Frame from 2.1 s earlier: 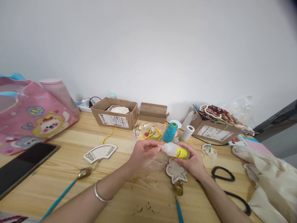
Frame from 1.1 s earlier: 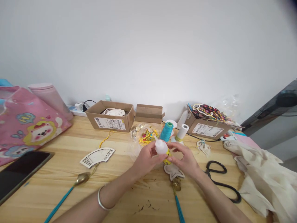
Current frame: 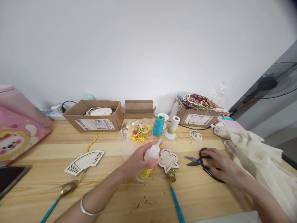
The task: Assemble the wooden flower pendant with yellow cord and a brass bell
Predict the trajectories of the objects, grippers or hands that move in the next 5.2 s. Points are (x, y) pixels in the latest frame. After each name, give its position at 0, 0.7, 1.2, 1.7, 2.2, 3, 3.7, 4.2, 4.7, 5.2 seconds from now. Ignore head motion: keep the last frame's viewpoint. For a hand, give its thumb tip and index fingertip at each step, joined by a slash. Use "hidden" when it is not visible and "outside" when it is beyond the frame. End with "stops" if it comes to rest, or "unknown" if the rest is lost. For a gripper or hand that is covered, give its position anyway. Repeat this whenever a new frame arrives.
glue bottle with yellow label: (149, 162) (147, 170) (153, 166) (160, 171) (166, 175) (175, 170) (173, 169) (177, 170) stops
black scissors: (206, 164) (212, 163) (200, 159) stops
left hand: (160, 160)/(162, 146) (162, 164)/(165, 151) (162, 159)/(164, 154) (154, 147)/(160, 147) (154, 148)/(159, 156) (160, 154)/(162, 152) (161, 154)/(160, 155) (153, 143)/(154, 141) (152, 143)/(150, 150) (152, 144)/(152, 154)
right hand: (211, 165)/(200, 154) (216, 168)/(209, 148) (198, 166)/(193, 150) unknown

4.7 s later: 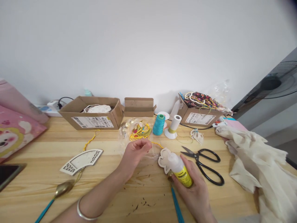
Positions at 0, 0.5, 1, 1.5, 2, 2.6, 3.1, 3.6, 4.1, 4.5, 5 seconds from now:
glue bottle with yellow label: (180, 170) (178, 169) (174, 172) (175, 173) (176, 172) (176, 172) (177, 171) (177, 172) (183, 147) (187, 130) (182, 139)
left hand: (152, 143)/(149, 150) (152, 144)/(152, 154) (159, 153)/(162, 153) (141, 137)/(140, 150) (156, 147)/(156, 155) (155, 146)/(151, 157) (151, 141)/(147, 151) (153, 144)/(151, 151) (149, 140)/(145, 150) (148, 141)/(145, 153) (125, 167)/(116, 180)
right hand: (175, 172)/(179, 155) (174, 172)/(177, 156) (173, 174)/(173, 158) (173, 175)/(173, 159) (174, 176)/(174, 157) stops

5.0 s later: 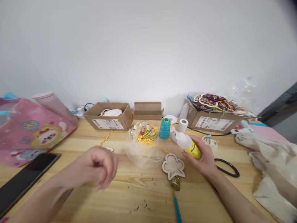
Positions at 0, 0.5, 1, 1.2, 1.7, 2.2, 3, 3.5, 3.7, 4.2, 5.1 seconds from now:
glue bottle with yellow label: (188, 145) (187, 149) (184, 151) (184, 150) (183, 151) (183, 150) (181, 150) (185, 145) (189, 149) (195, 139) (203, 135)
right hand: (184, 151)/(186, 138) (181, 155)/(184, 141) (180, 156)/(181, 141) (180, 156)/(180, 142) (179, 155)/(180, 141) (179, 156)/(180, 142) (178, 157)/(179, 142) (185, 152)/(182, 139) (196, 148)/(187, 140) (203, 144)/(198, 131) (208, 136)/(199, 134)

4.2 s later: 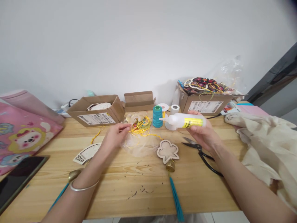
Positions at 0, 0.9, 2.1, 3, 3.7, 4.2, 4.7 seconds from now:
glue bottle with yellow label: (185, 121) (191, 117) (182, 127) (181, 130) (178, 131) (176, 132) (176, 132)
left hand: (131, 128)/(132, 126) (155, 137)/(156, 138) (157, 144)/(160, 145) (168, 161)/(167, 161) stops
right hand: (191, 125)/(187, 114) (196, 117)/(188, 117) (173, 136)/(177, 127) (172, 140)/(174, 130) (168, 142)/(169, 134) stops

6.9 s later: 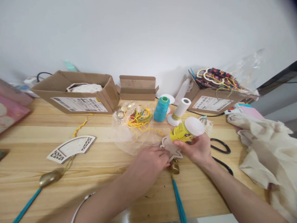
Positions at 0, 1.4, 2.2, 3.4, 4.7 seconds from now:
glue bottle with yellow label: (185, 131) (176, 118) (173, 120) stops
wooden flower pendant with bell and tassel: (171, 148) (171, 142) (168, 141) stops
left hand: (170, 161)/(169, 163) (164, 152)/(167, 153) (163, 151)/(164, 153) (164, 152)/(163, 156) (164, 153)/(163, 156)
right hand: (172, 142)/(176, 133) (165, 128)/(172, 116) (164, 128)/(171, 119) (163, 130)/(171, 120) (162, 131)/(169, 121)

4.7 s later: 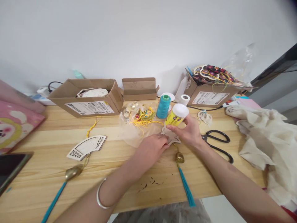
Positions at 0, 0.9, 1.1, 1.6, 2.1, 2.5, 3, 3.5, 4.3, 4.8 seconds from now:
glue bottle with yellow label: (175, 116) (176, 116) (187, 110) (193, 110) (195, 109) (196, 109) (195, 109) (195, 109) (206, 104) (205, 105)
left hand: (169, 145)/(169, 148) (169, 145)/(170, 147) (169, 145)/(170, 146) (166, 131)/(169, 131) (163, 130)/(167, 128) (164, 138)/(167, 132) (164, 138)/(167, 132) (165, 139)/(167, 132) (154, 125)/(152, 125) (141, 124)/(141, 126)
right hand: (166, 126)/(172, 116) (166, 125)/(171, 116) (174, 118)/(181, 112) (181, 116)/(188, 110) (182, 115)/(188, 109) (183, 115)/(189, 108) (182, 116)/(188, 109) (182, 115)/(188, 109) (203, 105)/(200, 104) (203, 105)/(199, 105)

